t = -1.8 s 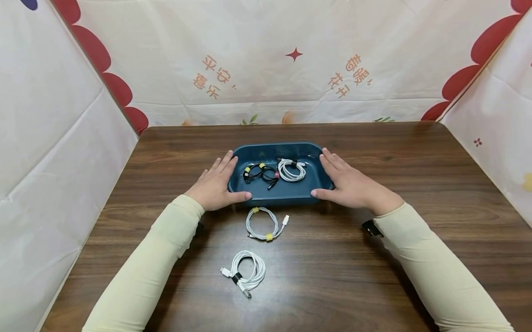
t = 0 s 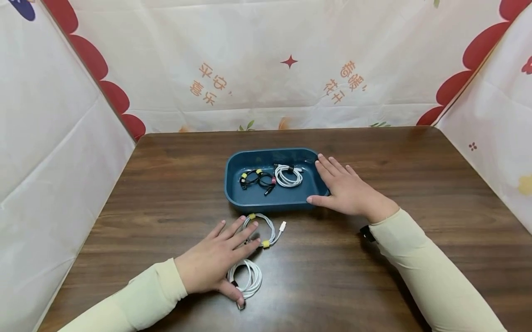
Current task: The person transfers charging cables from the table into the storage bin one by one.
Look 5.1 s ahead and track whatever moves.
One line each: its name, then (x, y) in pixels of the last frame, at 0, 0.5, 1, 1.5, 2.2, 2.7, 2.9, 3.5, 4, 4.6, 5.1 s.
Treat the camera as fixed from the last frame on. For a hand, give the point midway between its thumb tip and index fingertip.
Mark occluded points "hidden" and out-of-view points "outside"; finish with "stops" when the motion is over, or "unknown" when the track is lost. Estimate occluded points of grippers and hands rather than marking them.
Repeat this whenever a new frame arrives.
coiled white cable with black strap: (245, 279) (245, 279) (245, 284) (245, 285) (246, 286) (248, 272) (249, 256) (264, 212) (270, 171) (273, 168) (274, 178)
left hand: (261, 270) (258, 282) (258, 284) (258, 286) (257, 291) (260, 276) (263, 261) (278, 219) (284, 173) (287, 169) (288, 180)

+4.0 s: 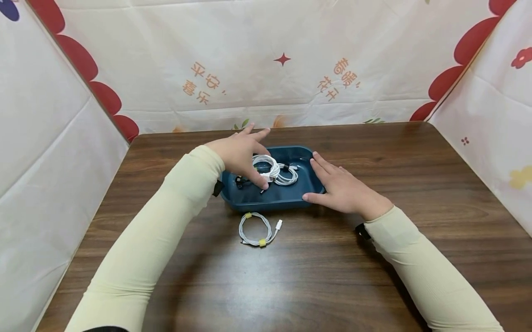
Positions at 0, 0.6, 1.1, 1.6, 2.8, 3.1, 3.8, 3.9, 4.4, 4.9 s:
coiled white cable with black strap: (264, 170) (268, 166) (270, 177) (271, 192) stops
left hand: (279, 171) (282, 168) (283, 178) (283, 191) (293, 187) (285, 214) (267, 234) (268, 235) (266, 238) (267, 241)

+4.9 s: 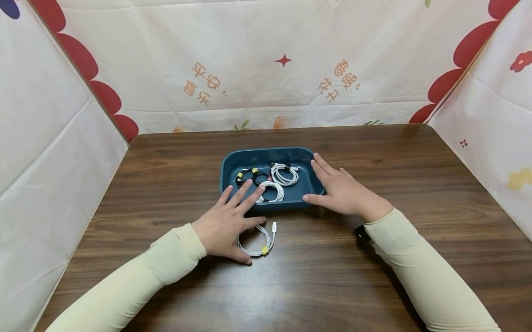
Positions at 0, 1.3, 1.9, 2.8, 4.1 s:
coiled white cable with yellow straps: (254, 240) (252, 243) (256, 240) (261, 195) (287, 172)
left hand: (267, 242) (261, 246) (265, 243) (270, 199) (295, 174)

